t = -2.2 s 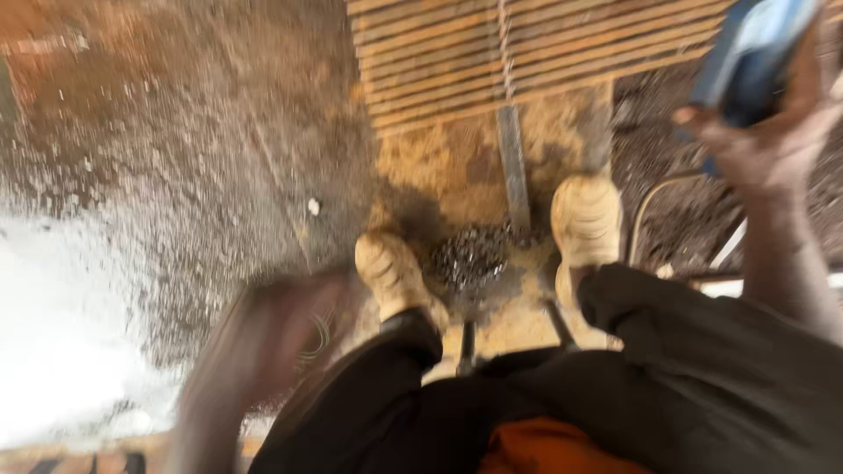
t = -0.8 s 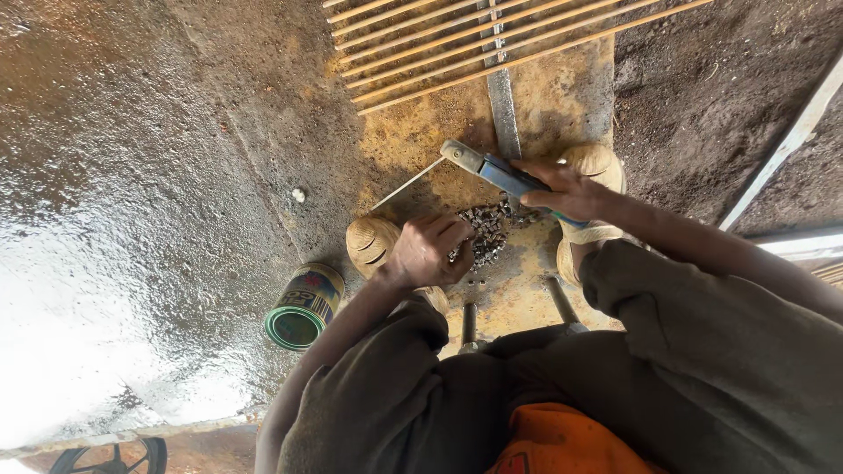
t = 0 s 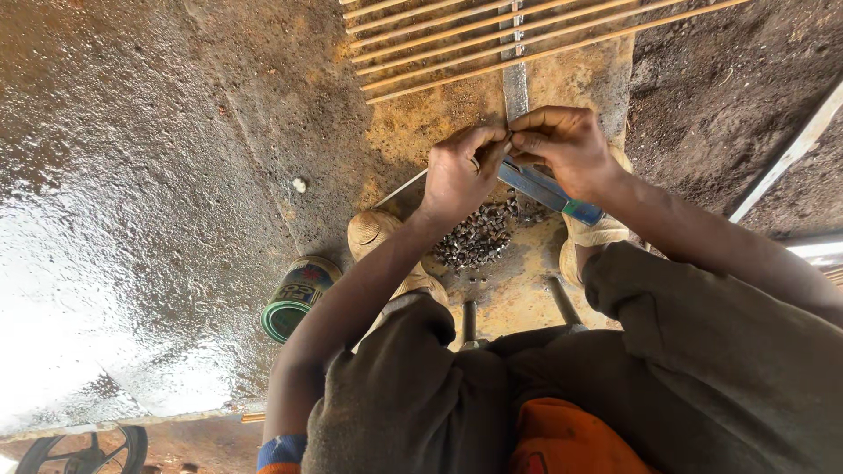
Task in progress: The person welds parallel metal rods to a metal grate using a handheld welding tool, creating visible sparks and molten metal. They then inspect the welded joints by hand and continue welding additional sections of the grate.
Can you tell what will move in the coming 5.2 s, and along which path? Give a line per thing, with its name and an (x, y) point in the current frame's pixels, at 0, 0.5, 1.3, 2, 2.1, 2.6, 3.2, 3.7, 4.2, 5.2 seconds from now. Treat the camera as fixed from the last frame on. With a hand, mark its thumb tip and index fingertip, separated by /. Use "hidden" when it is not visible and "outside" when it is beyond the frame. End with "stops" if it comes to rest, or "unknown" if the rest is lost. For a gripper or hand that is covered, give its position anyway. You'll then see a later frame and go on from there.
blue welding electrode holder: (524, 182) (524, 182) (524, 182) (524, 182) (524, 182) (524, 182) (524, 182) (560, 162) outside outside
thin rusty metal rod: (553, 51) (553, 51) (538, 41) (546, 45) (544, 46) (546, 51) (663, 21) stops
left hand: (503, 144)/(502, 137) (438, 92)/(446, 74) (438, 97)/(435, 78) (434, 90)/(432, 76) (433, 90)/(431, 78) (429, 92)/(426, 89) (376, 127)/(374, 127) (353, 162)/(352, 159) (355, 163)/(352, 162) (355, 169)/(354, 166)
right hand: (519, 140)/(512, 129) (558, 89)/(562, 92) (539, 69)/(535, 71) (533, 67)/(532, 65) (532, 67)/(532, 67) (534, 67)/(527, 68) (540, 102)/(538, 108) (571, 184)/(544, 149) (659, 17)/outside (662, 6)/outside

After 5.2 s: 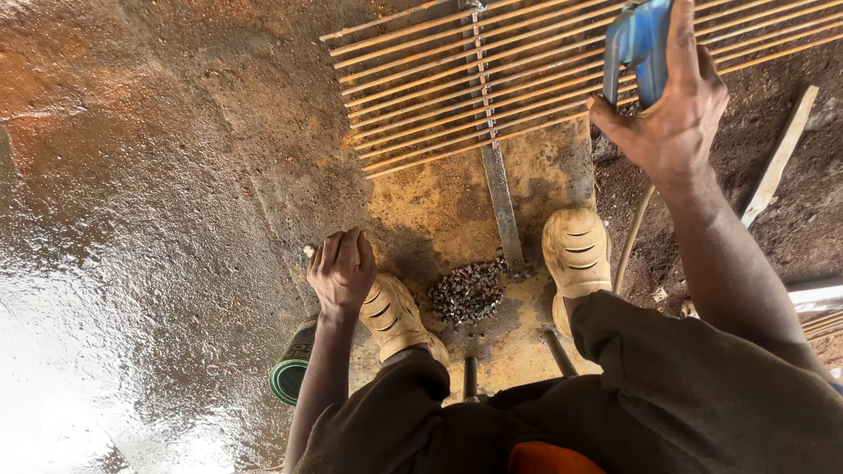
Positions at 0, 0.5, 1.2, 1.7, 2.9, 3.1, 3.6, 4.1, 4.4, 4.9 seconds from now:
blue welding electrode holder: (641, 42) (634, 38) (636, 44) (637, 43) (556, 143) (565, 144) (558, 141) stops
left hand: (356, 234)/(355, 231) (357, 235)/(355, 232) (360, 236)/(358, 233) (358, 235)/(356, 233) (541, 234)/(528, 175) (564, 216)/(550, 158) (561, 211)/(544, 158) (556, 213)/(545, 162) stops
right hand: (601, 95)/(688, 7) (597, 93)/(682, 1) (603, 83)/(683, 3) (590, 89)/(680, 7) (543, 184)/(581, 122) (549, 178)/(592, 119) (539, 190)/(583, 118) (537, 200)/(579, 123) (534, 201)/(578, 123) (540, 191)/(581, 120)

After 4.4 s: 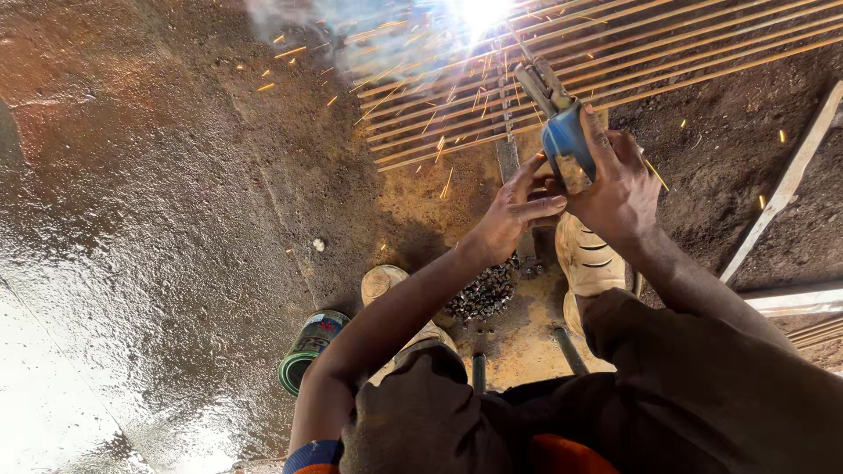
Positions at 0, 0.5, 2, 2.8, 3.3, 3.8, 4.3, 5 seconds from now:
blue welding electrode holder: (565, 133) (564, 127) (572, 127) (576, 127) (572, 129) (570, 130) (583, 131) (578, 128)
right hand: (541, 190)/(591, 108) (548, 179)/(595, 103) (547, 184)/(602, 102) (554, 182)/(609, 103) (551, 185)/(604, 103) (552, 187)/(599, 102) (554, 179)/(613, 104) (557, 186)/(610, 107)

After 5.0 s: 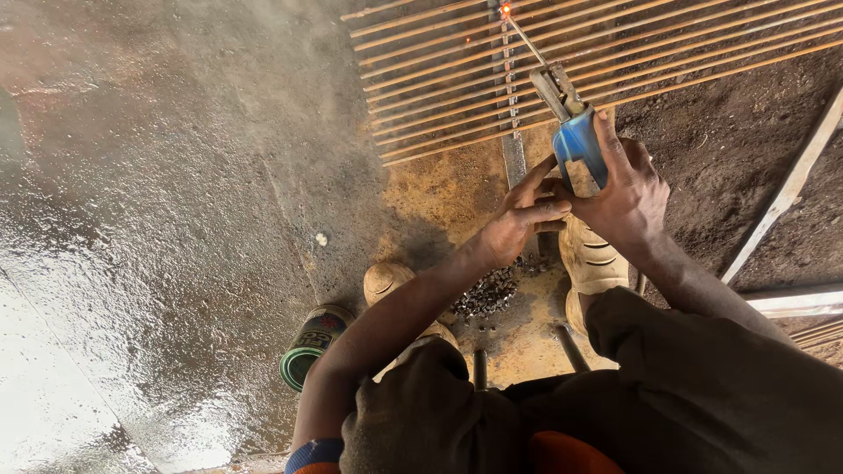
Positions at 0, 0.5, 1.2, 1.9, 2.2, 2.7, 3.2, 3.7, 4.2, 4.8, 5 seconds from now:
blue welding electrode holder: (576, 136) (575, 137) (577, 143) (573, 147) (568, 148) (567, 149) (567, 150) (575, 146) (572, 146) (572, 146) (580, 147)
left hand: (568, 209)/(559, 154) (565, 208)/(559, 158) (566, 214)/(561, 160) (565, 216)/(558, 163) (562, 215)/(553, 165) (560, 216)/(553, 165) (555, 216)/(546, 167) (563, 217)/(558, 166) (567, 214)/(559, 165) (566, 213)/(555, 165) (568, 215)/(563, 162)
right hand: (556, 192)/(607, 115) (554, 195)/(603, 116) (555, 200)/(606, 122) (553, 203)/(601, 125) (554, 203)/(594, 131) (556, 206)/(592, 128) (553, 199)/(570, 139) (563, 199)/(590, 132) (554, 202)/(601, 123) (558, 200)/(598, 129) (555, 193)/(608, 124)

